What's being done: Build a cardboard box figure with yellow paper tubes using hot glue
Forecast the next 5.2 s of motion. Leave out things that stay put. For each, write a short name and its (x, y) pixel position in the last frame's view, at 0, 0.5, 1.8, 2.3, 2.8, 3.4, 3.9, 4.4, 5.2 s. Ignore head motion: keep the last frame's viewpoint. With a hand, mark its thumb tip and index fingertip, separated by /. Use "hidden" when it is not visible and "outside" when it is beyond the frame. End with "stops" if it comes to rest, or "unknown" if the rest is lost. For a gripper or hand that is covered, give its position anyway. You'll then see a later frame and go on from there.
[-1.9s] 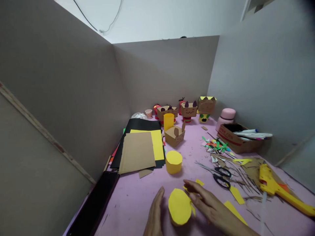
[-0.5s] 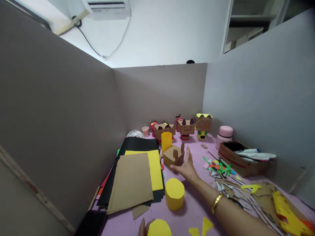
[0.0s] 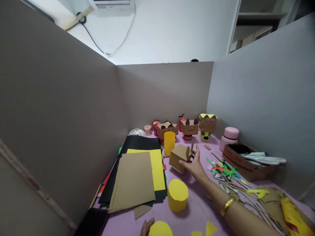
cardboard box head with ears: (180, 158) (192, 182) (192, 182) (195, 182) (203, 183) (198, 185) (200, 185) (198, 185) (196, 185)
short yellow paper cylinder: (178, 195) (178, 195) (178, 197) (178, 198) (181, 197) (177, 202) stops
right hand: (180, 159)/(198, 144) (201, 192)/(204, 152) (196, 203)/(190, 186) (200, 205)/(194, 188) (211, 207)/(204, 197) (205, 213)/(203, 207) (209, 217)/(203, 214) unknown

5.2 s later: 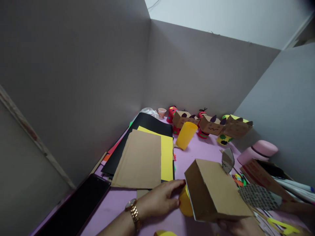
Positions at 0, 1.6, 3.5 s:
cardboard box head with ears: (215, 191) (214, 182) (214, 182)
short yellow paper cylinder: (186, 201) (184, 195) (184, 195)
left hand: (179, 207)/(195, 188) (176, 193)/(177, 166) (161, 199)/(156, 172)
right hand: (215, 223)/(207, 214) outside/(266, 224) outside/(260, 192)

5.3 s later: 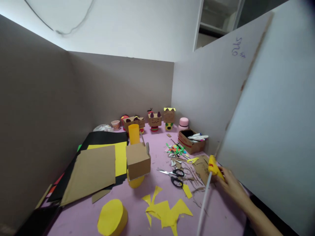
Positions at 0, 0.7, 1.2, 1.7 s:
yellow hot glue gun: (215, 168) (205, 176) (188, 181) (192, 187)
right hand: (216, 174)/(215, 170) (212, 188)/(208, 174) (195, 192)/(190, 183) (201, 199)/(199, 194)

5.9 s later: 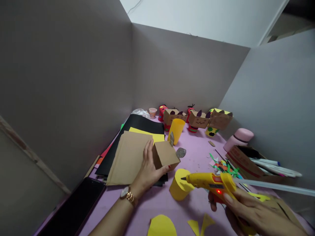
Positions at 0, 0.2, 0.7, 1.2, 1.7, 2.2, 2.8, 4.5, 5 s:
yellow hot glue gun: hidden (211, 181) (206, 177) (205, 177) (206, 179) (206, 178) (207, 176) hidden hidden
left hand: (168, 166)/(153, 142) (171, 179)/(164, 155) (182, 199)/(179, 173) (182, 199)/(178, 169) (182, 203)/(178, 165) (181, 205)/(179, 168) (179, 202)/(180, 170) stops

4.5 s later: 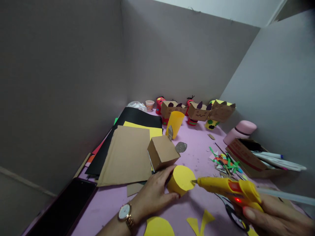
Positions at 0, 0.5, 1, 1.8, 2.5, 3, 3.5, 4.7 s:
yellow hot glue gun: hidden hidden (207, 176) (207, 174) (210, 182) hidden hidden hidden
left hand: (176, 200)/(179, 167) (176, 200)/(179, 167) (177, 201)/(181, 168) (178, 201)/(180, 168) (178, 201)/(180, 169) (176, 200)/(179, 168) (172, 192)/(178, 165) (172, 199)/(179, 168)

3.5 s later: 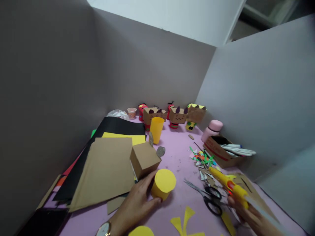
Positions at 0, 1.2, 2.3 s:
cardboard box head with ears: (145, 159) (145, 159) (139, 165)
left hand: (156, 200)/(160, 172) (156, 207)/(161, 174) (159, 211)/(162, 176)

